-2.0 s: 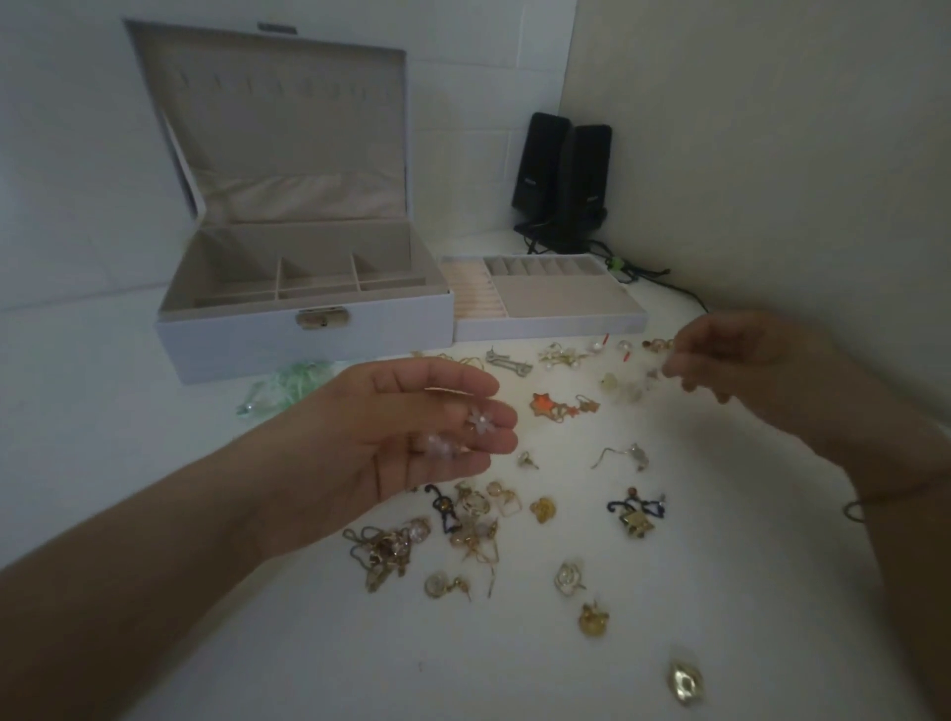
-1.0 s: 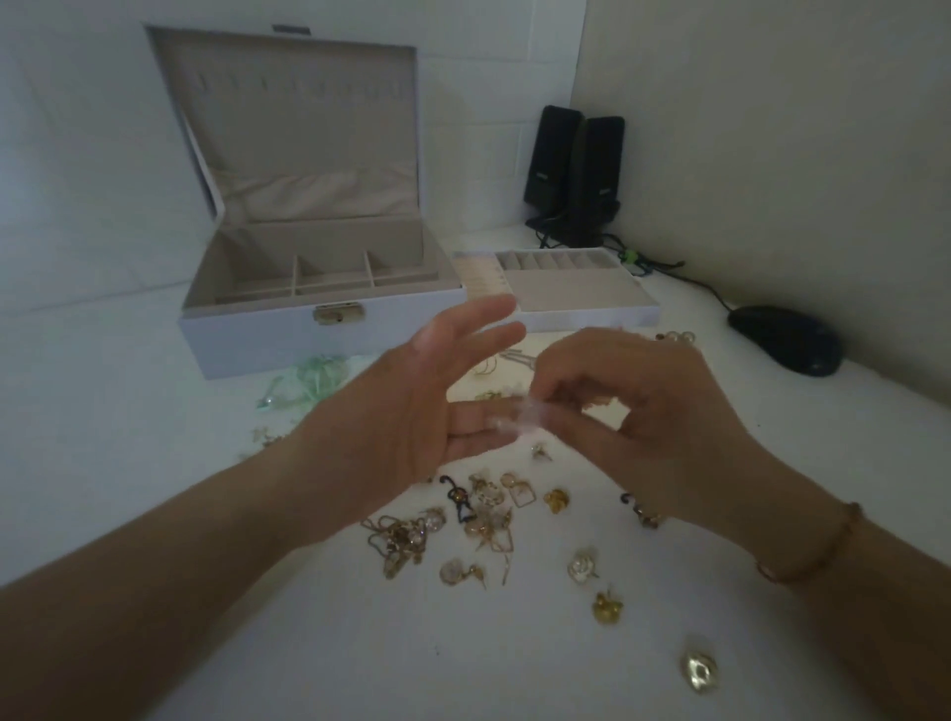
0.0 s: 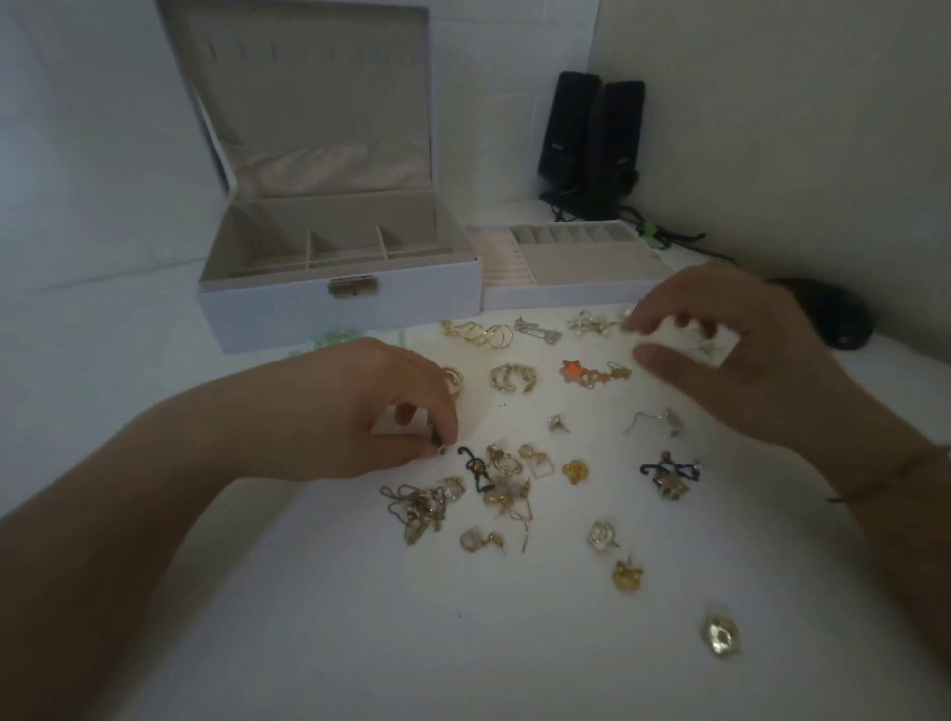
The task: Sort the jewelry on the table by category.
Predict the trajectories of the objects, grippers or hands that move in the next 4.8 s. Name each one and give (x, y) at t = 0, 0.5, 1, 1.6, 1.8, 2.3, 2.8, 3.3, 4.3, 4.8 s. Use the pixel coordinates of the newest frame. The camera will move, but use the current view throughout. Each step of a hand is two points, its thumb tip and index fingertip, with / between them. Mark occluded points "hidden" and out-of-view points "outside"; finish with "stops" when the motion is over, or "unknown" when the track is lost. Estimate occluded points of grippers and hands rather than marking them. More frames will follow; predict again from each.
pale star earring: (659, 347) (703, 334) stops
yellow-gold flower earring: (575, 471) (579, 466) (633, 497) (666, 549) (652, 561) (691, 488) (723, 426) (752, 372) stops
yellow-gold flower earring: (627, 577) (627, 577) (627, 577) (627, 577) (631, 577) (676, 515) (724, 446) (779, 370) stops
thin chain drop earring: (667, 421) (667, 421) (667, 421) (667, 421) (667, 421) (667, 421) (667, 421) (667, 421) (648, 413) (635, 409)
thin chain drop earring: (513, 502) (513, 502) (513, 502) (513, 502) (513, 502) (513, 502) (513, 502) (513, 502) (513, 502) (537, 494)
dark star earring: (440, 440) (434, 463) stops
left hand: (445, 453)/(460, 448) (440, 480)/(453, 464) (463, 415)/(483, 403) (469, 423)/(488, 408) (470, 420)/(489, 407) (477, 430)/(498, 416) (485, 438)/(485, 423) (473, 433)/(490, 428) (482, 446)/(505, 411) (540, 490)/(542, 481)
right hand: (630, 345)/(623, 326) (564, 485)/(558, 475) (615, 522)/(566, 483) (647, 614)/(602, 532) (636, 617)/(591, 555) (671, 365)/(673, 367) (743, 369)/(744, 374) (767, 322)/(751, 321) (644, 447)/(634, 438) (626, 372)/(620, 367)

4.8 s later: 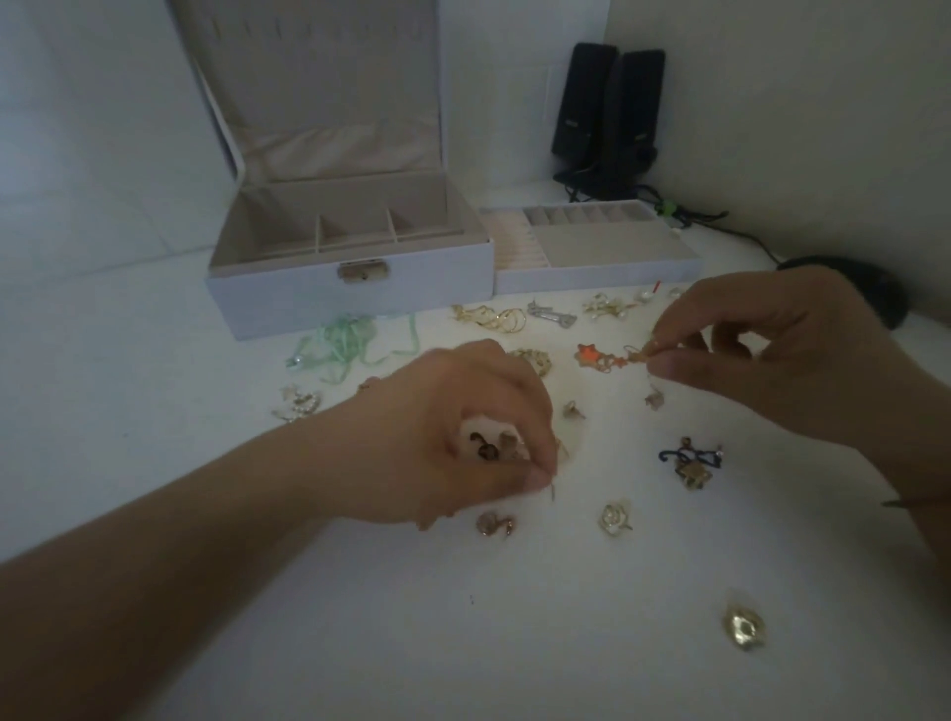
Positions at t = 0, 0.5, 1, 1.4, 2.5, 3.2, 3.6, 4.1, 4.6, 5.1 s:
thin chain drop earring: (654, 394) (560, 405) (571, 406) (621, 402) (719, 394) hidden hidden hidden hidden hidden
thin chain drop earring: (551, 482) (537, 411) (559, 400) hidden hidden hidden hidden hidden hidden hidden
black cat earring: (486, 447) (486, 447) (486, 447) (486, 447) (486, 447) (486, 447) (486, 447) (500, 480) (540, 385) (558, 397)
black cat earring: (691, 455) (691, 455) (691, 455) (691, 455) (691, 455) (691, 455) (691, 455) (685, 463) (639, 367) (569, 395)
left hand: (554, 478)/(556, 469) (550, 370)/(551, 366) (568, 367)/(565, 361) (597, 441)/(548, 398) (541, 427)/(545, 410) (459, 407)/(483, 391) (493, 452)/(508, 425) (496, 472)/(498, 458) (532, 392)/(526, 383) (568, 422)/(546, 385)
right hand: (644, 355)/(638, 350) (582, 374)/(577, 359) (560, 379)/(557, 365) (559, 437)/(554, 419) (691, 368)/(675, 363) (681, 437)/(644, 418) (692, 417)/(658, 414) (699, 481)/(687, 458) (639, 369)/(629, 351) (568, 396)/(560, 392)

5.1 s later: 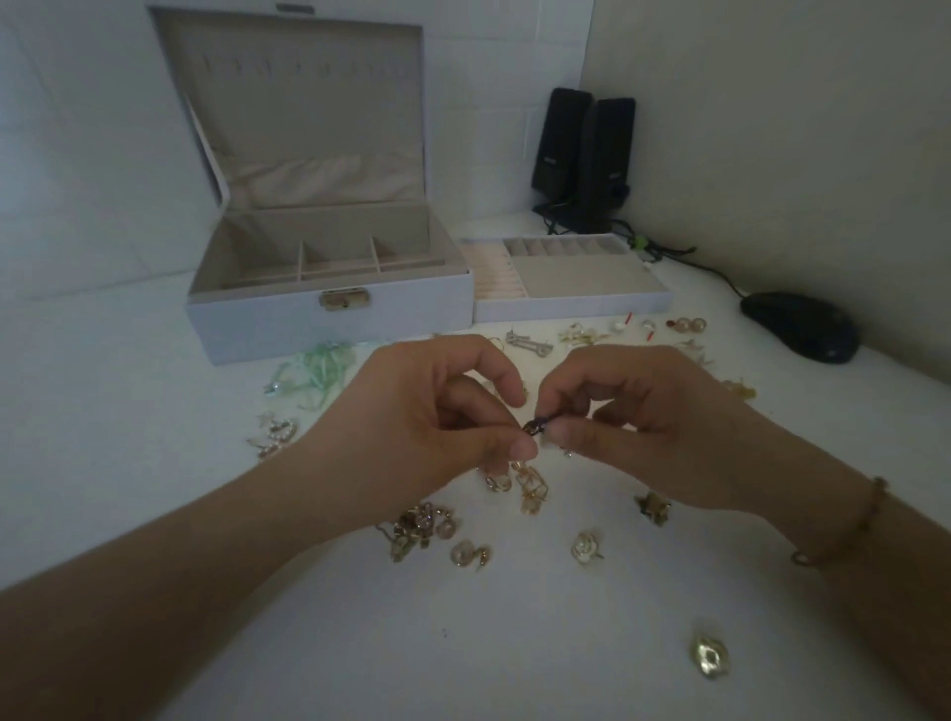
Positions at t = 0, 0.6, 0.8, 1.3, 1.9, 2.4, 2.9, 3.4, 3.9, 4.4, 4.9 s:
black cat earring: (530, 428) (632, 347) (598, 423) (593, 436) stops
black cat earring: (542, 425) (662, 363) (628, 433) (622, 440) stops
crystal stud earring: (547, 443) (547, 443) (547, 443) (547, 443) (573, 448) (569, 449) (564, 450) (560, 451) (566, 444) (566, 449) (565, 456)
crystal stud earring: hidden hidden hidden (484, 469) (484, 469) (484, 469) (477, 475) (470, 482) (463, 488) (464, 489) (486, 487)
left hand: (540, 452)/(520, 415) (552, 553)/(570, 440) (534, 531)/(561, 444) (431, 425)/(466, 420) (436, 487)/(461, 462) (467, 497)/(508, 460) (448, 495)/(471, 489) (450, 449)/(471, 441) (461, 504)/(482, 480) (456, 493)/(480, 482) (486, 501)/(494, 485)
right hand: (541, 426)/(534, 422) (654, 337)/(647, 324) (607, 412)/(599, 401) (565, 431)/(538, 411) (575, 447)/(555, 443) (570, 462)/(547, 468) (560, 460)/(530, 466) (554, 449)/(530, 449) (561, 441)/(536, 439) (570, 449)/(540, 442) (568, 457)/(545, 453)

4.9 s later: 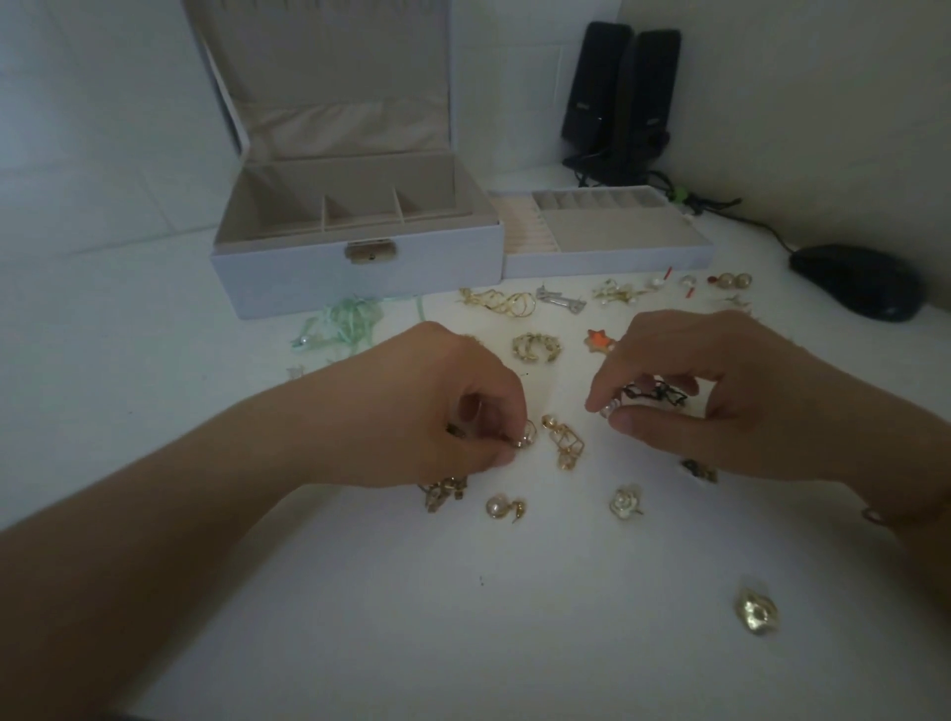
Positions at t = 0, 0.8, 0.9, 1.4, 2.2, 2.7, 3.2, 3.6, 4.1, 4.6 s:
crystal stud earring: (608, 409) (582, 388) (581, 377) (584, 388) (588, 402) stops
crystal stud earring: (522, 442) (569, 391) (571, 382) (573, 391) (577, 402) stops
white and gold rose earring: (626, 502) (626, 502) (626, 502) (626, 502) (626, 502) (636, 423) (641, 407) (640, 415) hidden hidden
gold square drop earrings: (565, 442) (565, 442) (565, 442) (565, 442) (565, 442) (565, 442) (565, 442) (565, 442) (565, 442) (567, 475)
left hand: (522, 456)/(530, 439) (569, 397)/(569, 324) (578, 384)/(567, 311) (525, 401)/(561, 386) (475, 426)/(511, 413) (495, 521)/(524, 462) (499, 387)/(512, 374) (528, 423)/(566, 406) unknown
right hand: (610, 411)/(584, 407) (584, 394)/(565, 353) (584, 390)/(557, 345) (592, 406)/(579, 407) (635, 530)/(590, 463) (645, 426)/(620, 415) (690, 350)/(678, 338) (639, 424)/(621, 413) unknown

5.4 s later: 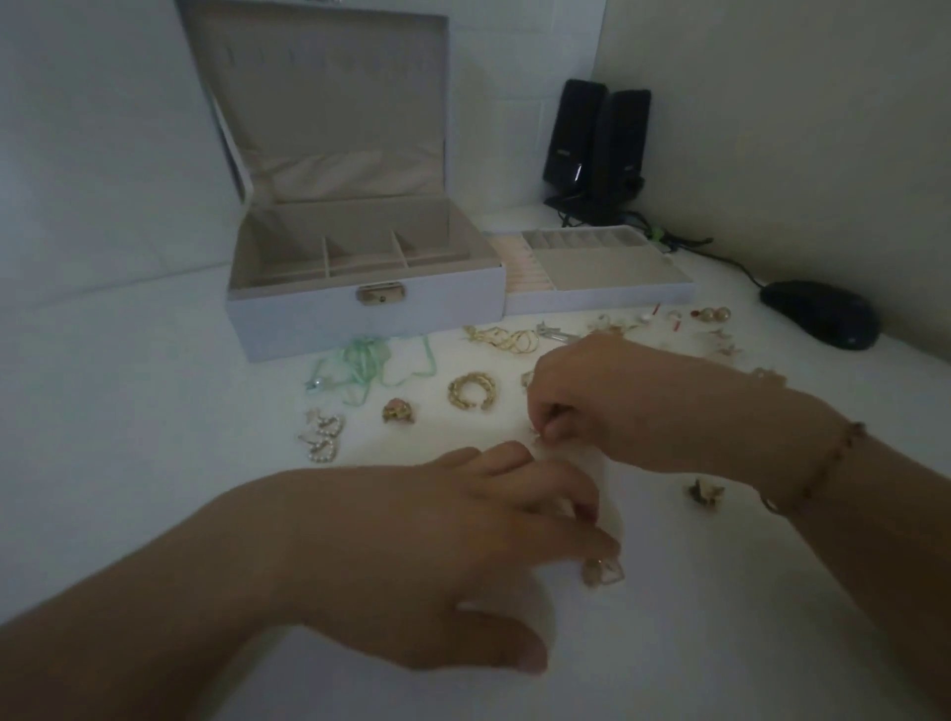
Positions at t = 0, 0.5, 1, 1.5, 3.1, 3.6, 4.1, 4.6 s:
white and gold rose earring: hidden (542, 431) (529, 445) stops
dark star earring: (704, 495) (704, 495) (704, 495) (704, 495) (528, 393) (491, 448) (474, 468) (480, 463)
dark star earring: (496, 498) (496, 498) (496, 498) (496, 498) hidden (447, 470) (453, 469) (456, 467)
left hand: (561, 643)/(625, 540) (554, 448)/(536, 411) (527, 445)/(537, 434) (526, 448)/(531, 386) (483, 533)/(493, 517) (442, 478)/(469, 462) (451, 475)/(455, 458) (459, 462)/(461, 439)
right hand: (528, 418)/(528, 427) (576, 346)/(561, 360) (565, 398)/(549, 398) (533, 448)/(527, 416) (532, 373)/(512, 385) (484, 434)/(476, 412) (471, 454)/(475, 439) (505, 440)/(492, 422)

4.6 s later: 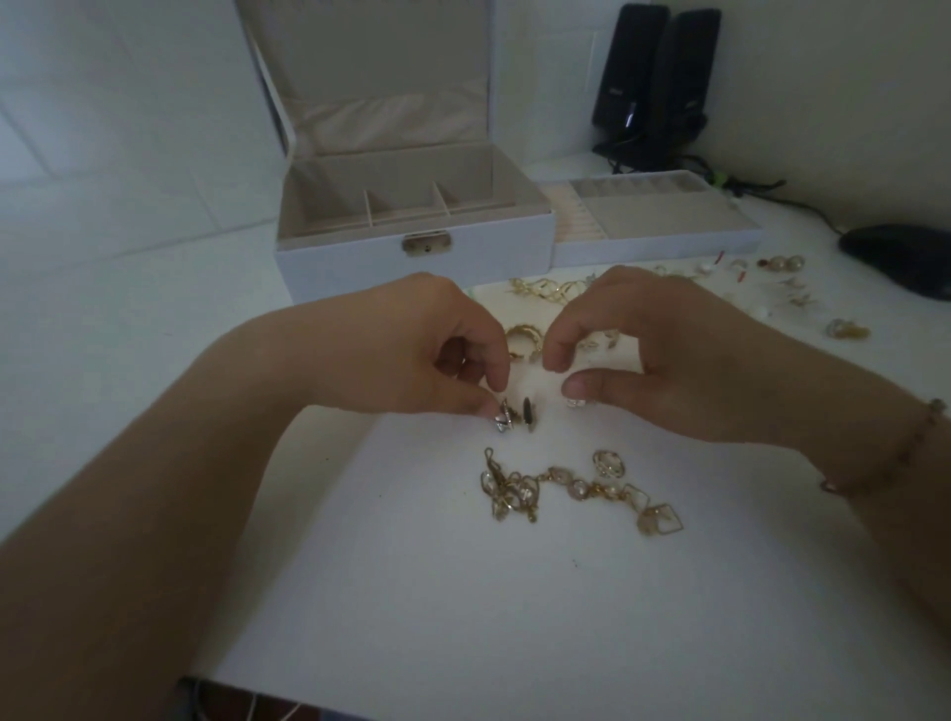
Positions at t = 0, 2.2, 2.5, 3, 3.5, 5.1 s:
gold ring: (608, 464) hidden (672, 462) (585, 460) (572, 490) (388, 448)
tangled gold chain: (510, 491) (509, 489) (522, 510) (513, 510) (507, 519) (491, 521)
left hand: (507, 413)/(508, 390) (504, 509)/(525, 464) (514, 518)/(532, 497) (491, 512)/(510, 468) (463, 513)/(473, 485) (342, 139)/(349, 182)
right hand: (554, 390)/(542, 371) (638, 506)/(653, 496) (661, 506)/(638, 484) (566, 516)/(554, 478) (561, 492)/(548, 481) (375, 446)/(366, 425)

